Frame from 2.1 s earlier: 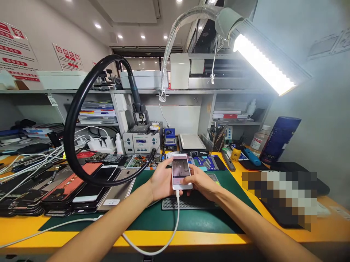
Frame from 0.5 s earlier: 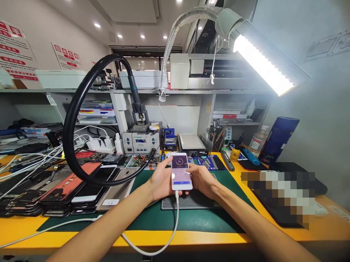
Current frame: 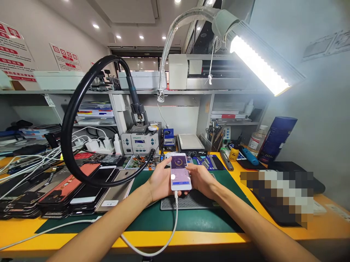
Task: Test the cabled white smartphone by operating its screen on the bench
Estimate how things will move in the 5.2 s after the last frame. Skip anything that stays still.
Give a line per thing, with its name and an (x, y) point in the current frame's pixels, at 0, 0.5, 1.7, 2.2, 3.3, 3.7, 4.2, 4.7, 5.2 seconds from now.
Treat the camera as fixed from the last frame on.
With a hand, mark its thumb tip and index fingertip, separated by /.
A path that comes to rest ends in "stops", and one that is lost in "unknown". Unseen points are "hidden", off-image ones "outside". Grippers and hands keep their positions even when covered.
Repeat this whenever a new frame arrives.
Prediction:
white smartphone: (180, 172) (180, 172) (180, 171) (171, 156) (149, 143) (148, 144) stops
white charging cable: (148, 255) (148, 254) (148, 255) (140, 241) (128, 229) stops
left hand: (175, 157)/(193, 170) (174, 157)/(191, 169) (173, 157)/(190, 168) (165, 147)/(180, 153) (154, 157)/(156, 147) (154, 156)/(156, 146) (152, 154)/(151, 146) stops
right hand: (184, 167)/(179, 167) (184, 162)/(175, 168) (183, 169)/(178, 166) (190, 160)/(185, 155) (191, 159)/(185, 161) stops

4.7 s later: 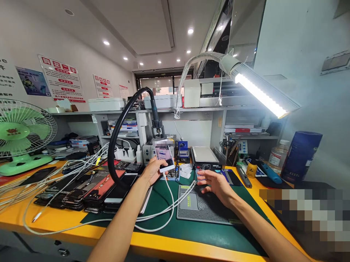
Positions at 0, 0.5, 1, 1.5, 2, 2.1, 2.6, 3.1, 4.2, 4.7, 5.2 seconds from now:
white smartphone: (164, 155) (164, 155) (164, 155) (187, 169) (190, 175) (191, 175) (192, 177) (193, 179) (194, 181) stops
white charging cable: (149, 231) (150, 230) (150, 231) (159, 245) (161, 249) (162, 249) (161, 252) (161, 256) (162, 257) (161, 255) (183, 249)
left hand: (169, 164)/(168, 157) (169, 164)/(169, 157) (168, 165)/(169, 157) (181, 179)/(191, 169) (184, 180)/(198, 172) (185, 178)/(198, 172) (187, 166)/(203, 175) (189, 167)/(205, 178) (187, 167)/(204, 180) (188, 168)/(203, 179) (190, 170)/(203, 181)
right hand: (204, 172)/(199, 174) (204, 172)/(198, 174) (204, 172)/(198, 175) (198, 180)/(195, 176) (196, 183)/(195, 180) (198, 183)/(194, 176) (203, 189)/(192, 172) (202, 192)/(191, 174) (201, 197)/(190, 176) (201, 196)/(191, 178) (200, 196)/(194, 181)

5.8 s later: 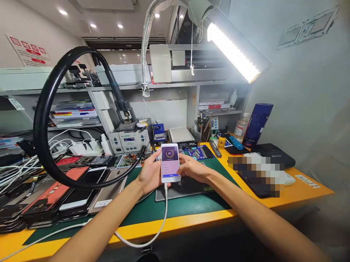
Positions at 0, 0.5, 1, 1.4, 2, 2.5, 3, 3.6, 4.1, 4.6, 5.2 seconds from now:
white charging cable: (139, 246) (138, 246) (139, 244) (140, 248) (142, 241) (143, 240) (143, 243) (143, 242) (144, 239) stops
right hand: (178, 173)/(170, 160) (179, 172)/(169, 159) (179, 171)/(169, 159) (176, 166)/(169, 158) (170, 162)/(170, 161) (171, 168)/(170, 160) (176, 164)/(170, 158) (175, 162)/(169, 157) (167, 167)/(170, 160) (175, 165)/(172, 160) (176, 164)/(172, 160)

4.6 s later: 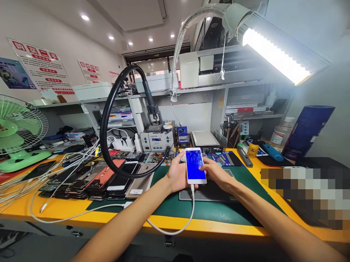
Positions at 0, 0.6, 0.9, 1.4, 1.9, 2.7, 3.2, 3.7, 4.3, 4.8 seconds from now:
right hand: (199, 169)/(196, 164) (200, 168)/(196, 163) (198, 162)/(196, 164) (192, 163)/(195, 164) (190, 167)/(193, 162) (200, 160)/(199, 165) (197, 160)/(198, 166) (187, 165)/(192, 162) (201, 158)/(198, 165) (197, 159)/(199, 167)

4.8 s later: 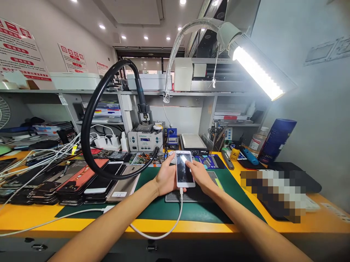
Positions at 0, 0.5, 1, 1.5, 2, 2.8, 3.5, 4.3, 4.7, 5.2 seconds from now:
right hand: (186, 161)/(186, 169) (178, 162)/(180, 163) (189, 159)/(185, 166) (188, 160)/(188, 168) (181, 161)/(181, 165) (189, 157)/(187, 167) (189, 161)/(189, 167) (189, 163)/(187, 166) (189, 163)/(187, 167) (190, 158)/(186, 166)

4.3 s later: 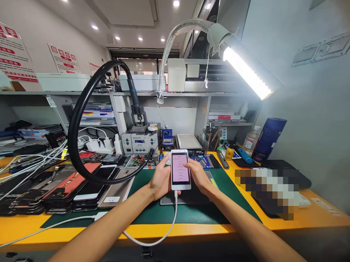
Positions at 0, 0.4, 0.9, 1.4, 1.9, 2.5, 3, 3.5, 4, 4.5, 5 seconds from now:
right hand: (184, 164)/(182, 167) (184, 164)/(182, 168) (184, 158)/(182, 167) (185, 156)/(178, 164) (184, 160)/(178, 162) (189, 182)/(176, 163) (187, 180)/(176, 164) (185, 158)/(177, 163) (185, 158)/(176, 162) (181, 168)/(176, 164) (181, 170)/(176, 165)

